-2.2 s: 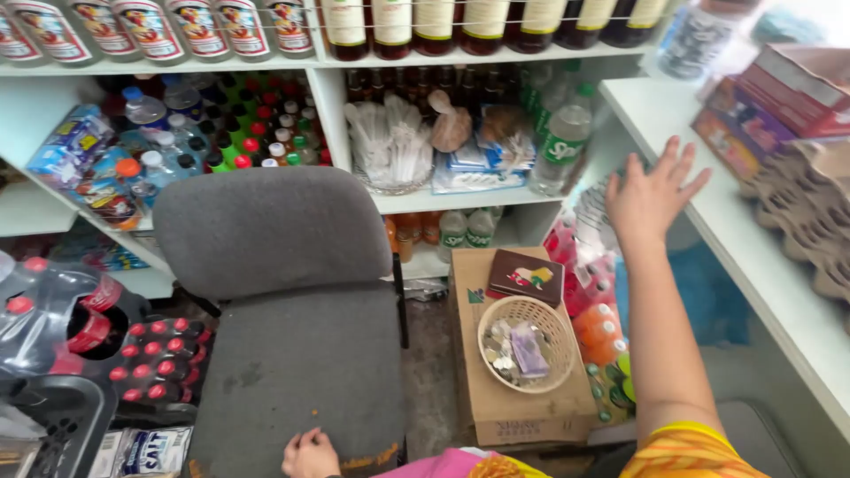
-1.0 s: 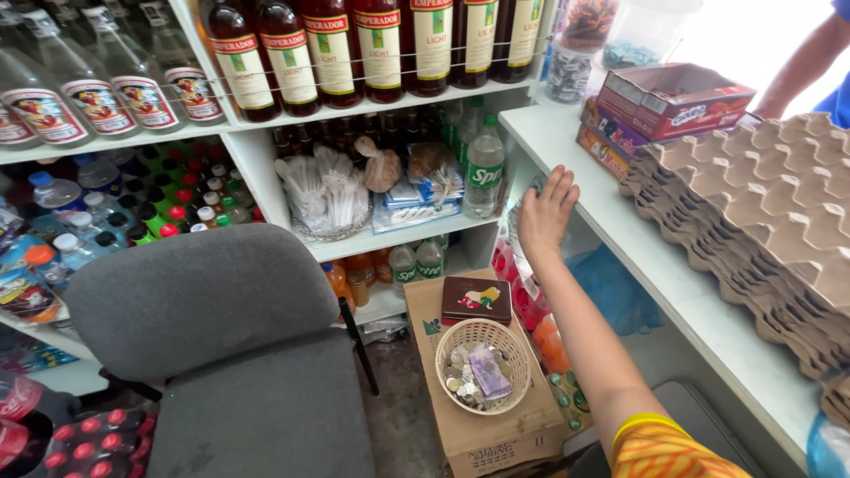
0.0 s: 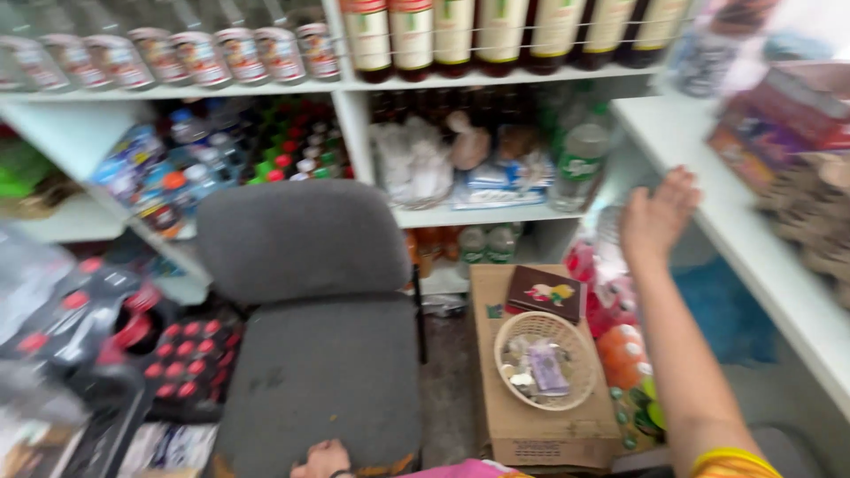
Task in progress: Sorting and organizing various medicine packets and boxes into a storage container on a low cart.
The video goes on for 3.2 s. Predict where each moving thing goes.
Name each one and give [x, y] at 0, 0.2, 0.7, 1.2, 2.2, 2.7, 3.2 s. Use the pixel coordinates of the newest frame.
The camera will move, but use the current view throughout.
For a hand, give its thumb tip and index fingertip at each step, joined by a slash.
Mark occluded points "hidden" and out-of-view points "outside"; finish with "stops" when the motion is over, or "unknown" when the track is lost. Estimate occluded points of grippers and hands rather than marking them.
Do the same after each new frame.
right hand: [643, 197]/[657, 184] [639, 197]/[645, 195] [641, 197]/[649, 198] [640, 197]/[645, 199] stops

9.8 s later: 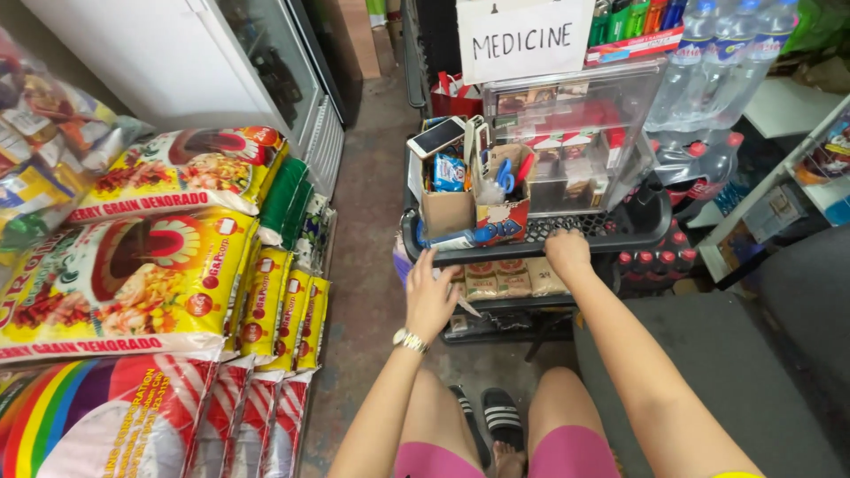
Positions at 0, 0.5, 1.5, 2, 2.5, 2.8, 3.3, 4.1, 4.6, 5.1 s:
small bottle with blue cap: [458, 240] [458, 240] [448, 235] [443, 232] [444, 247] [414, 232] [373, 283] [438, 236] stops
left hand: [456, 285]/[457, 268] [458, 250]/[453, 231] [462, 247]/[468, 235] [427, 246]/[420, 224] [457, 252]/[446, 231] [424, 231]/[402, 218] [385, 286]/[368, 268] [438, 247]/[425, 220] [429, 304]/[412, 276] [534, 406]/[533, 367]
right hand: [550, 244]/[555, 240] [550, 242]/[551, 248] [548, 252]/[553, 247] [544, 252]/[550, 247] [540, 254]/[549, 248] [495, 271]/[486, 260] [422, 251]/[439, 249] [458, 253]/[451, 243] [523, 328]/[516, 311] outside

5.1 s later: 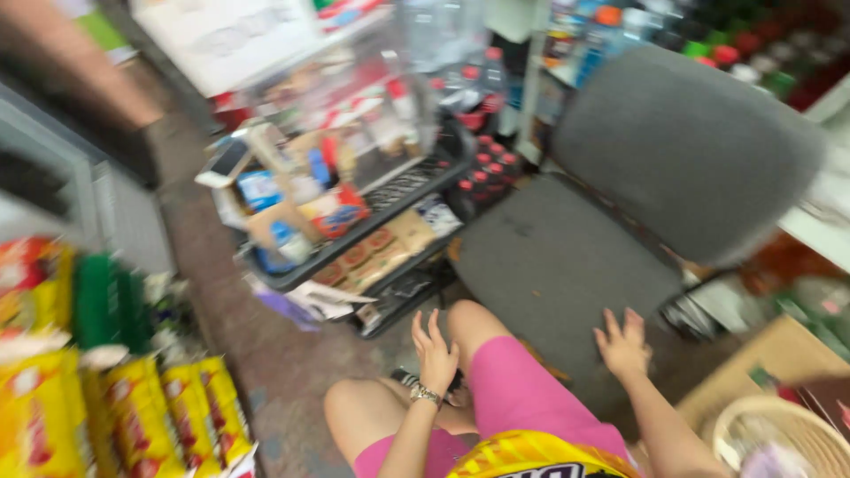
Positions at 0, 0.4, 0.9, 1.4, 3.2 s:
left hand: [453, 342]/[435, 310] [552, 334]/[557, 310] [551, 330]/[552, 320] [543, 336]/[539, 325] unknown

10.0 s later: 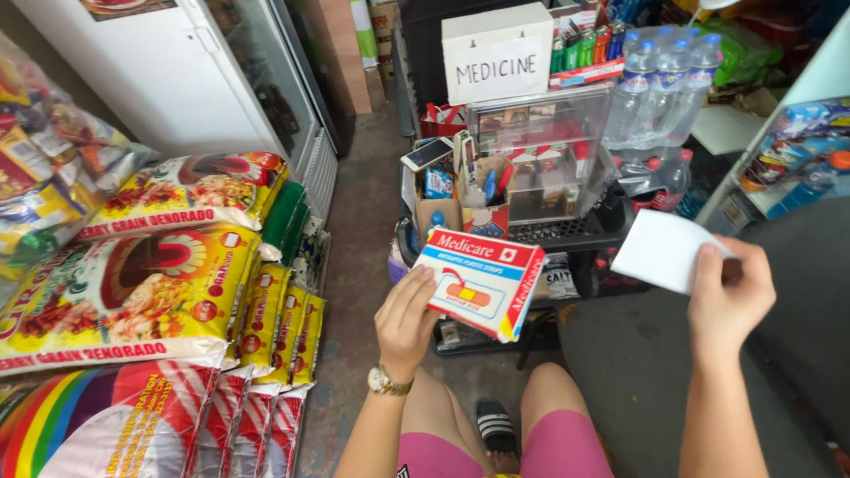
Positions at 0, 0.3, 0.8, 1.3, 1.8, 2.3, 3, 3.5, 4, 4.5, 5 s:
red and white Medicare plaster box: [478, 281] [471, 302] [435, 325] [479, 277] [482, 306] [445, 325] [432, 346] [434, 336] [423, 335] [422, 328] [435, 326]
white paper slip: [667, 251] [664, 237] [603, 175] hidden hidden hidden hidden hidden hidden hidden hidden
left hand: [444, 308]/[435, 284] [443, 325]/[431, 304] [421, 353]/[406, 325] [468, 308]/[452, 299] [498, 360]/[457, 318] [466, 343]/[391, 295] [446, 317]/[383, 343] [458, 309]/[395, 321] [455, 313]/[389, 327] [438, 320]/[405, 331] [442, 327]/[415, 327]
right hand: [714, 249]/[716, 247] [691, 240]/[696, 239] [603, 180]/[609, 174] [537, 286]/[538, 267] [517, 326]/[519, 287] [473, 366]/[469, 336] [471, 394]/[481, 355] [455, 415]/[447, 394] [469, 394]/[461, 376] [484, 367]/[486, 343] [494, 369]/[483, 342]

